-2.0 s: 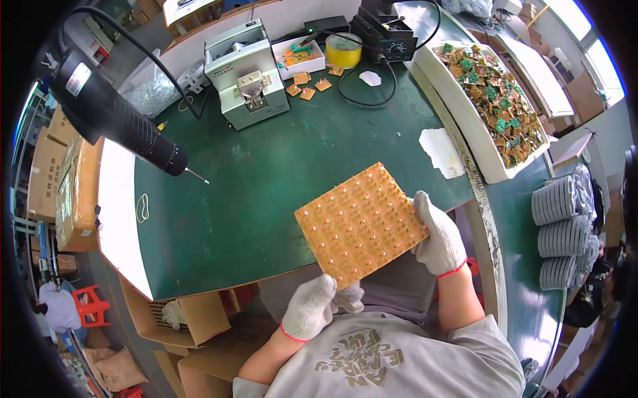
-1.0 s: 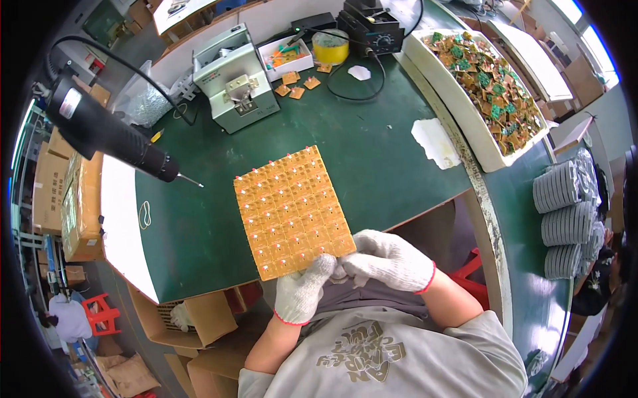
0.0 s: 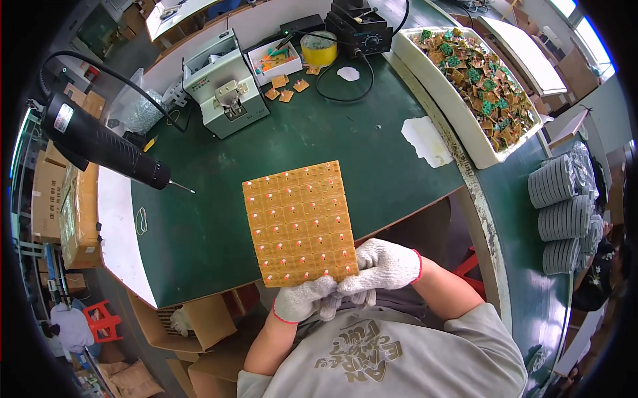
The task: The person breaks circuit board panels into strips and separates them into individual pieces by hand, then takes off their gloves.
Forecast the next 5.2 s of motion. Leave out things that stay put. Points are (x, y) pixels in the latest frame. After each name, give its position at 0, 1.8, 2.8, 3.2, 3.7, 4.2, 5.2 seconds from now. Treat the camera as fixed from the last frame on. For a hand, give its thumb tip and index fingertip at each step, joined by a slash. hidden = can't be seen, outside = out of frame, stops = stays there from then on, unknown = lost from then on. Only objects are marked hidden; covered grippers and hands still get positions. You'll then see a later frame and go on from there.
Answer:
orange circuit board panel: (300, 224) (293, 232) (297, 232) (291, 231) (295, 226) (301, 230) (271, 222)
left hand: (327, 282)/(331, 252) (317, 279)/(322, 262) (318, 291)/(333, 269) (319, 280)/(333, 266) (307, 277)/(318, 272) (307, 282)/(317, 277) (290, 269)/(306, 272)
right hand: (344, 289)/(347, 292) (334, 274)/(331, 276) (333, 286)/(332, 290) (338, 269)/(336, 271) (335, 272)/(331, 275) (322, 278)/(326, 291) (320, 252)/(317, 267)

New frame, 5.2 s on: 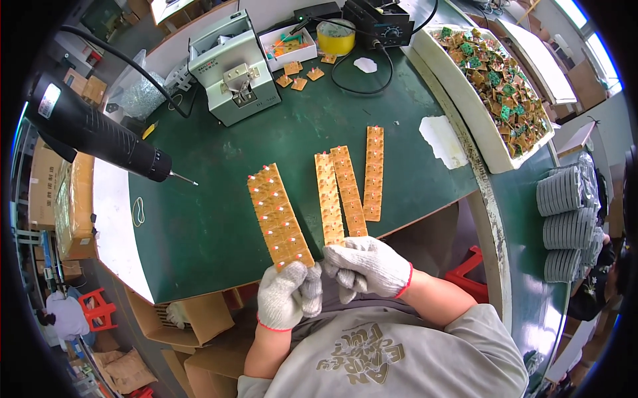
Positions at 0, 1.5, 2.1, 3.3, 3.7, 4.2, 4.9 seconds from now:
orange circuit board panel: (279, 218) (308, 224) hidden hidden hidden hidden hidden
orange circuit board strip: (374, 173) (374, 173) (374, 173) (379, 143) (330, 138) (310, 145) (340, 129)
orange circuit board strip: (349, 192) (349, 192) (349, 192) (349, 192) (317, 145) (301, 146) (301, 146)
orange circuit board strip: (329, 199) (331, 134) (331, 134) (331, 134) (296, 136) (263, 152) (263, 152)
orange circuit board strip: hidden hidden (319, 193) (311, 167) (302, 189) (286, 195) (262, 171)
orange circuit board strip: hidden hidden (285, 215) (264, 174) (274, 193) (268, 202) (248, 183)
left hand: (298, 269)/(315, 272) (325, 290)/(337, 287) (293, 258)/(316, 268) (344, 204)/(317, 170) (299, 229)/(274, 207) (291, 225)/(265, 204) (315, 195)/(296, 173)
right hand: (331, 253)/(328, 268) (338, 282)/(344, 290) (336, 243)/(329, 254) (367, 161)/(383, 125) (318, 160)/(327, 121) (341, 178)/(344, 140) (368, 154)/(375, 131)

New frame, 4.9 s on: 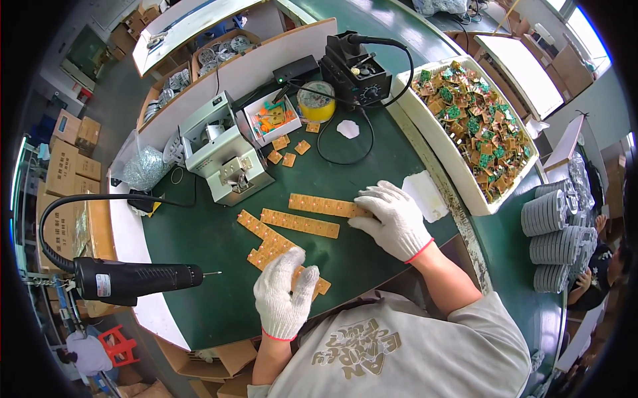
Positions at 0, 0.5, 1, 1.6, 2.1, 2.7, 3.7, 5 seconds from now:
orange circuit board strip: (329, 206) (290, 271) (294, 283) (276, 272) (291, 278) (287, 275) (289, 265) (273, 267)
small square circuit board: hidden hidden hidden (324, 206) (324, 167) stops
small square circuit board: hidden hidden hidden hidden hidden (320, 247) (299, 154) (299, 154)
left hand: (315, 272)/(297, 256) (302, 279)/(310, 254) (325, 279)/(325, 256) (303, 266)/(292, 234) (333, 268)/(307, 235) (317, 280)/(304, 238) (304, 275)/(295, 239) (289, 266)/(277, 237)
right hand: (355, 225)/(359, 204) (355, 241)/(348, 229) (336, 237)/(334, 262) (339, 184)/(327, 208) (327, 231)/(321, 251) (321, 227)/(317, 253) (316, 232)/(311, 248) (319, 176)/(320, 176)

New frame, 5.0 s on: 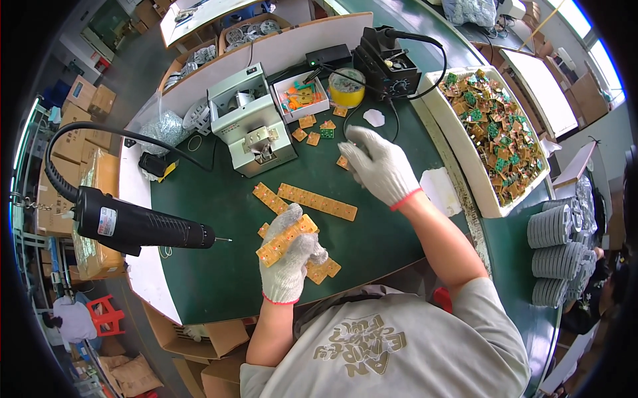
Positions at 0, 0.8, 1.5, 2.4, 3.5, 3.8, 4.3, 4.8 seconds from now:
orange circuit board strip: (287, 241) (309, 247) (297, 237) (317, 243) (286, 241) (277, 245) (264, 247) (267, 249)
small square circuit board: (352, 147) (352, 147) (352, 147) (352, 147) hidden hidden (332, 160) (335, 162)
small square circuit board: hidden hidden (348, 187) (346, 172) stops
left hand: (306, 240)/(295, 210) (324, 259)/(305, 221) (313, 238)/(303, 210) (330, 259)/(322, 218) (294, 248)/(289, 217) (276, 253)/(279, 221) (261, 254)/(265, 222) (265, 257)/(268, 225)
right hand: (346, 155)/(346, 157) (339, 224)/(337, 245) (347, 180)/(357, 185) (336, 227)/(333, 244) (356, 149)/(369, 149) (345, 141)/(356, 138) (335, 150)/(339, 148) (335, 131)/(340, 126)

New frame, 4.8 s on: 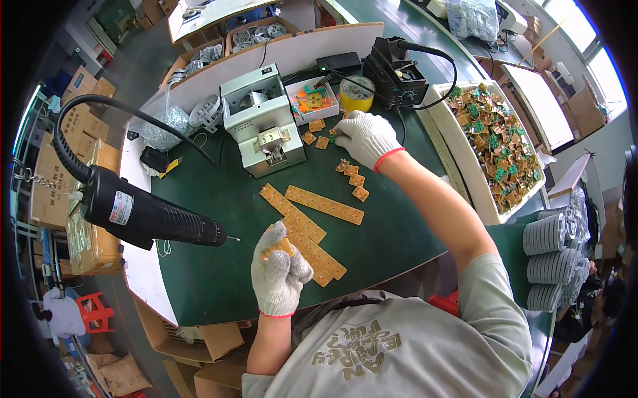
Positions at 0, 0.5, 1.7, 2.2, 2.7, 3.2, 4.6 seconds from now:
orange circuit board strip: (277, 249) (273, 251) (322, 253) (347, 257) hidden hidden hidden
orange circuit board strip: (325, 205) (325, 205) (325, 205) (325, 205) (325, 205) (325, 205) (315, 231)
small square circuit board: (342, 166) (340, 167) (345, 153) stops
small square circuit board: hidden hidden hidden hidden (338, 234) (332, 175) (339, 174)
small square circuit board: hidden hidden hidden hidden (362, 222) (371, 172) (371, 172)
left hand: (276, 256)/(278, 225) (270, 257)/(274, 226) (342, 268)/(320, 230) (356, 275)/(345, 239) (361, 239)/(344, 212) (342, 178)/(311, 165) (340, 235)/(344, 234)
right hand: (344, 136)/(348, 131) (348, 159)/(350, 155) (356, 233)/(351, 243) (363, 240)/(364, 259) (370, 210)/(363, 228) (379, 185)/(390, 181) (364, 252)/(369, 219)

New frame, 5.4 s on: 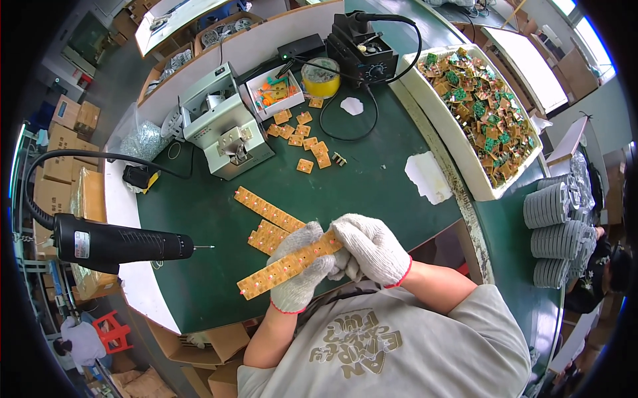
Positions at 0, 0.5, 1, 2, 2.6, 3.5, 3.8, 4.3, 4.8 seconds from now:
orange circuit board strip: (291, 265) (289, 248) (274, 256) (292, 258) (282, 256) (297, 251) (295, 255) (281, 251) (283, 248)
small square circuit board: hidden hidden (333, 192) (336, 187) (336, 187) (336, 187) (336, 187) (336, 187) (326, 165)
small square circuit board: hidden hidden hidden hidden hidden (348, 164) (348, 164) (348, 164) (335, 157)
small square circuit board: hidden hidden hidden hidden hidden hidden (329, 236) (345, 180) (336, 164)
left hand: (326, 264)/(313, 235) (320, 245)/(309, 213) (311, 246)/(293, 212) (322, 262)/(309, 226) (316, 248)/(297, 214) (321, 262)/(314, 222) (319, 257)/(318, 222) (304, 251)/(295, 217) (306, 249)/(297, 215)
right hand: (337, 225)/(334, 245) (332, 201)/(327, 221) (332, 182)/(341, 187) (334, 228)/(330, 243) (351, 175)/(360, 171) (333, 226)/(327, 238) (337, 222)/(329, 236) (355, 194)/(365, 177) (324, 180)/(344, 146)

